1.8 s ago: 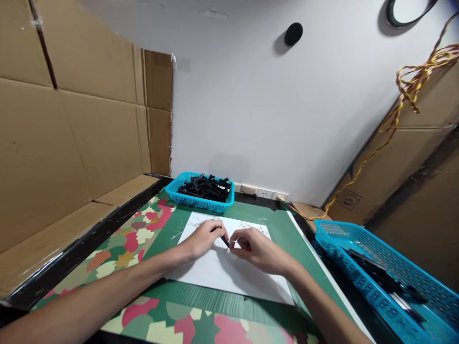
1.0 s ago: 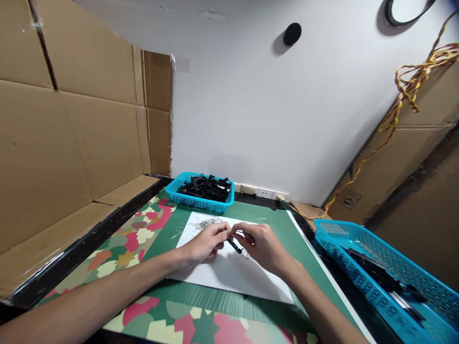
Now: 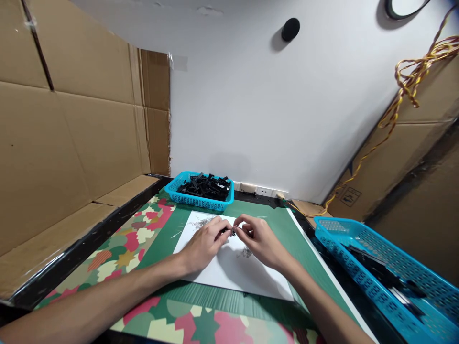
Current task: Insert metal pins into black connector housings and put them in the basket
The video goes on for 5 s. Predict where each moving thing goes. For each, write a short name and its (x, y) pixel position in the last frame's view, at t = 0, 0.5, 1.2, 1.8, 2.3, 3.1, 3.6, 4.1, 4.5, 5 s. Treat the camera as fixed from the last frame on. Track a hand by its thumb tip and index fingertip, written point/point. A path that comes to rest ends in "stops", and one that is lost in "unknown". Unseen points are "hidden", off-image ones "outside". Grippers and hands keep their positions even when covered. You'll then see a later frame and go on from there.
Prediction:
black connector housing: (226, 231) (230, 230) (233, 217) (233, 216) (233, 216) (226, 232) (228, 235) (225, 241) stops
left hand: (231, 231)/(234, 236) (231, 230)/(236, 236) (235, 229)/(234, 217) (233, 228)/(233, 215) (233, 228)/(233, 218) (230, 236)/(227, 231) (224, 240)/(223, 241) (226, 243)/(224, 246) (226, 244)/(221, 249) (224, 242)/(221, 249)
right hand: (236, 228)/(236, 233) (239, 231)/(237, 235) (244, 236)/(237, 240) (245, 237)/(240, 243) (239, 231)/(232, 237) (236, 232)/(234, 239) (240, 220)/(233, 222) (228, 222)/(230, 231) (225, 225)/(230, 233) (226, 227)/(231, 235)

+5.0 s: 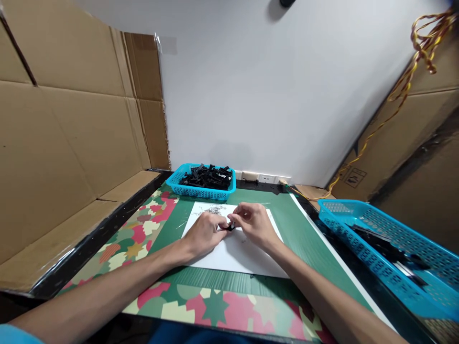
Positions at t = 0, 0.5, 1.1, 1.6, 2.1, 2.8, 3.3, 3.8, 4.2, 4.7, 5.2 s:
black connector housing: (227, 227) (236, 218) (311, 191) hidden hidden hidden hidden hidden hidden hidden hidden
black connector housing: hidden hidden hidden hidden hidden (217, 206) (214, 198) (213, 200) (218, 215) (223, 230) (226, 231)
left hand: (228, 230)/(225, 237) (228, 218)/(229, 214) (220, 209)/(226, 207) (202, 180)/(203, 178) (207, 176)/(205, 170) (218, 193)/(217, 197) (212, 188)/(211, 205) (207, 187)/(207, 207) (214, 192)/(207, 211) (224, 208)/(215, 228) (230, 217)/(214, 232)
right hand: (229, 216)/(234, 223) (247, 211)/(247, 209) (303, 192)/(304, 197) unknown

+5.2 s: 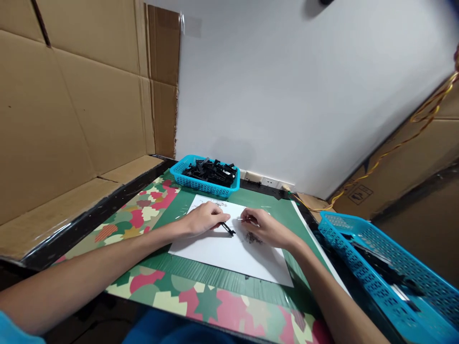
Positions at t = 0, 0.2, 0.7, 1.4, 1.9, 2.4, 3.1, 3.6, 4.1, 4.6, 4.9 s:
black connector housing: (227, 227) (228, 227) (229, 226) (232, 221) (233, 222) (232, 221) (232, 220) (231, 219) (233, 218) (232, 220) (233, 215)
right hand: (244, 222)/(244, 225) (248, 221)/(247, 222) (240, 219)/(239, 222) (241, 216)/(239, 219) (242, 221)/(236, 217) (240, 220)/(234, 218) (241, 218)/(236, 218) (243, 212)/(242, 217) (238, 213)/(244, 226) (238, 215)/(240, 224) (240, 210)/(242, 220)

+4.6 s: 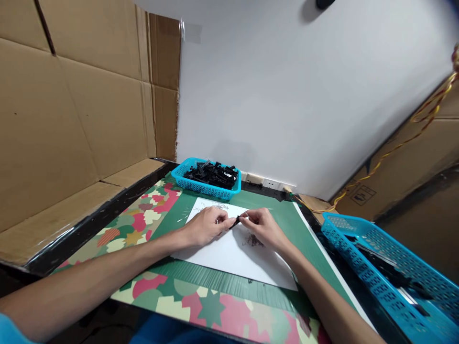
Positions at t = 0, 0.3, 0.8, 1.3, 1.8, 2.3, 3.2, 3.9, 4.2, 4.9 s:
black connector housing: (235, 223) (235, 218) (235, 215) (237, 212) (234, 219) (233, 223) stops
left hand: (236, 218)/(221, 231) (237, 212)/(223, 228) (236, 209)/(226, 225) (235, 206)/(228, 221) (235, 209)/(228, 229) (235, 214)/(224, 235) (234, 216)/(224, 237) (236, 216)/(226, 236) (238, 216)/(225, 235) (240, 218)/(224, 237)
right hand: (240, 218)/(242, 227) (242, 213)/(244, 223) (244, 208)/(244, 217) (249, 206)/(249, 214) (243, 211)/(245, 221) (241, 217)/(240, 225) (241, 220)/(240, 229) (242, 222)/(238, 228) (241, 220)/(238, 228) (247, 200)/(238, 211)

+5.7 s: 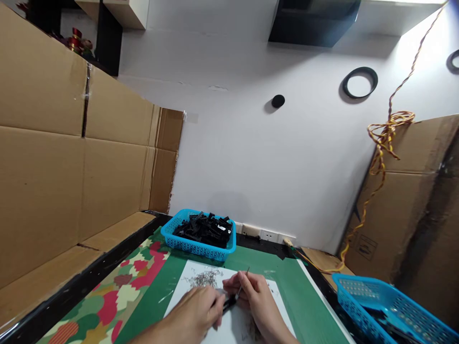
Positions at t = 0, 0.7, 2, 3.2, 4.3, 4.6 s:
black connector housing: (229, 302) (230, 298) (227, 284) (214, 263) (219, 272) (211, 261)
left hand: (226, 292)/(216, 325) (226, 292)/(219, 320) (217, 287)/(224, 284) (215, 265)/(217, 260) (217, 274)/(221, 271) (209, 262)/(213, 259)
right hand: (236, 269)/(230, 286) (238, 273)/(230, 287) (243, 271)/(238, 285) (225, 300)/(221, 305) (232, 303)/(232, 306) (232, 299)/(230, 307)

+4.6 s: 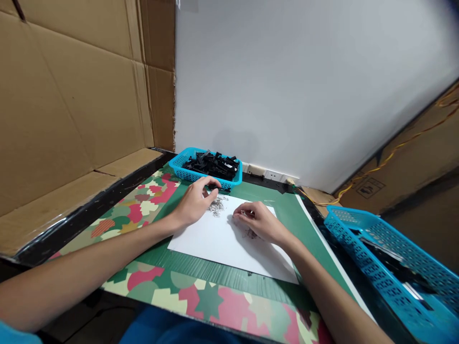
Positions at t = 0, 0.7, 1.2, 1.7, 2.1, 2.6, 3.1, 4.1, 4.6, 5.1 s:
black connector housing: (219, 188) (215, 190) (220, 193) (222, 196) (222, 199) (227, 222) (231, 221) (227, 223) (225, 197) (221, 195)
left hand: (217, 189)/(220, 187) (217, 192)/(221, 190) (219, 195)/(224, 192) (221, 197)/(225, 195) (223, 197)/(226, 196) (235, 202)/(228, 213) (236, 205)/(232, 212) (235, 200)/(232, 214) (229, 198)/(229, 200) (225, 196)/(226, 197)
right hand: (237, 215)/(234, 219) (236, 211)/(235, 215) (239, 212)/(236, 216) (241, 213)/(238, 215) (242, 209)/(238, 212) (241, 206)/(235, 211) (236, 206)/(238, 212) (239, 211)/(236, 215) (248, 216)/(246, 221) (252, 232)/(256, 238)

